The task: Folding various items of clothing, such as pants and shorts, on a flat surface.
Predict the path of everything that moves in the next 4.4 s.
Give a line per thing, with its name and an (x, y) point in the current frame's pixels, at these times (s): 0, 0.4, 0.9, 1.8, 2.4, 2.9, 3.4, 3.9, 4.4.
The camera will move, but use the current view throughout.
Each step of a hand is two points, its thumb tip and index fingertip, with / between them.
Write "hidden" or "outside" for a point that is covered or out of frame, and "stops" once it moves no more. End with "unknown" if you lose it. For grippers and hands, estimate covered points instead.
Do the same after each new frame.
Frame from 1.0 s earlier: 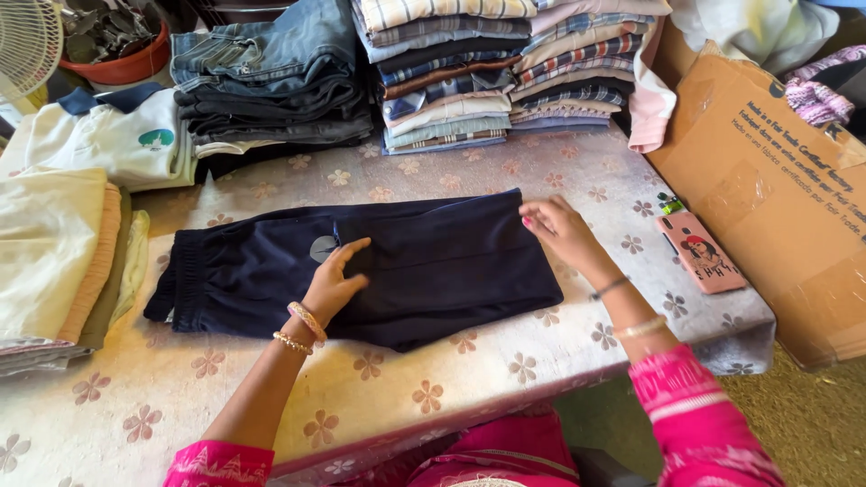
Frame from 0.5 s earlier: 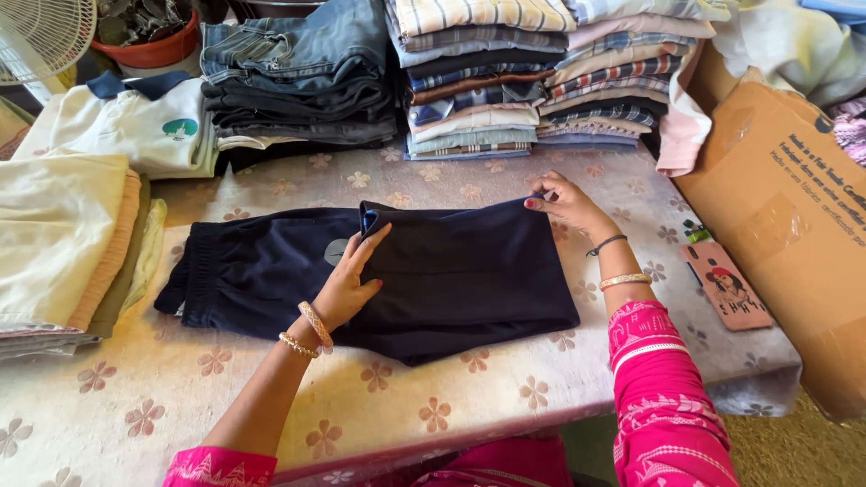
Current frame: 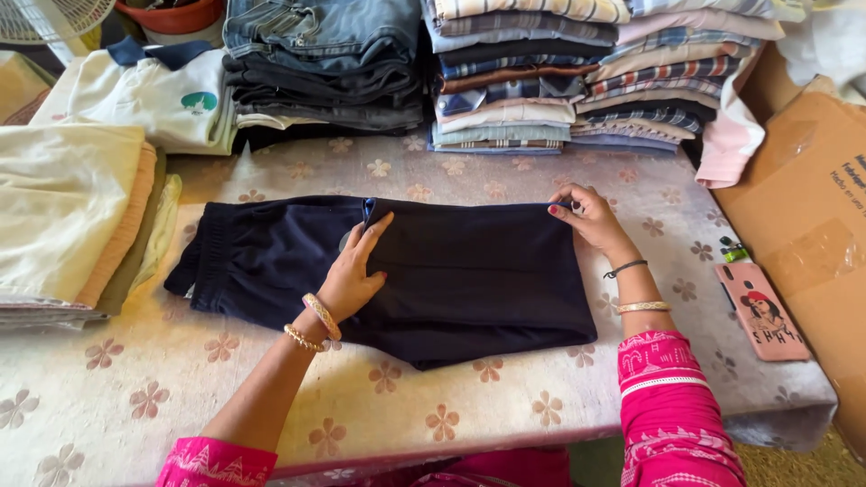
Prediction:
navy blue track pants: (392, 279) (394, 275) (395, 275) (390, 273) (380, 268) (383, 268) (379, 273) stops
left hand: (384, 276)/(388, 214) (402, 280)/(396, 219) (414, 266)/(410, 224) (455, 256)/(439, 211) (455, 255)/(437, 209) (456, 255)/(437, 210) (447, 313)/(440, 300) (424, 361)/(416, 334) (430, 340)/(425, 311)
right hand: (548, 211)/(552, 206) (557, 193)/(560, 200) (554, 197)/(558, 191) (566, 205)/(580, 178) (570, 320)/(565, 287) (601, 314)/(601, 298) (499, 341)/(498, 333) (452, 327)/(459, 319) (454, 315)/(454, 304)

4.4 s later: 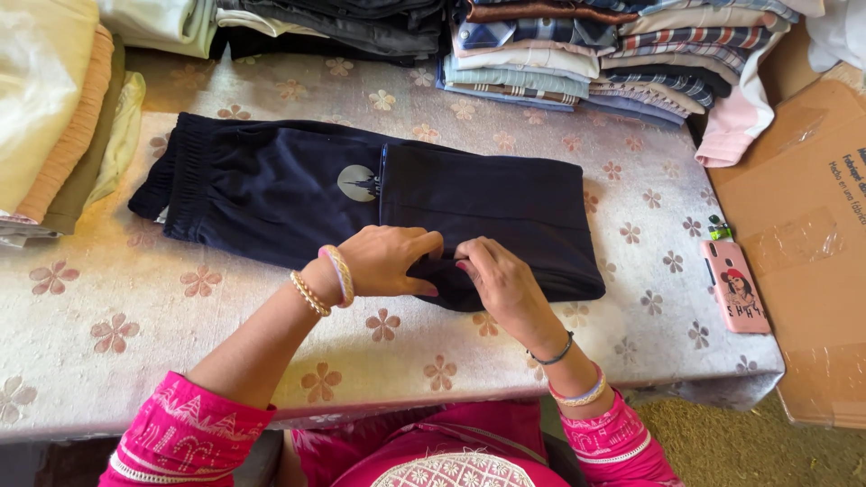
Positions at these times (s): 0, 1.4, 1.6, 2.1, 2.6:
left hand: (433, 289)/(429, 258) (445, 292)/(451, 266) (437, 288)/(454, 265) (449, 300)/(441, 284) (454, 275)/(465, 231)
right hand: (461, 265)/(463, 255) (489, 289)/(489, 275) (490, 290)/(490, 277) (498, 306)/(496, 292) (495, 301)/(503, 284)

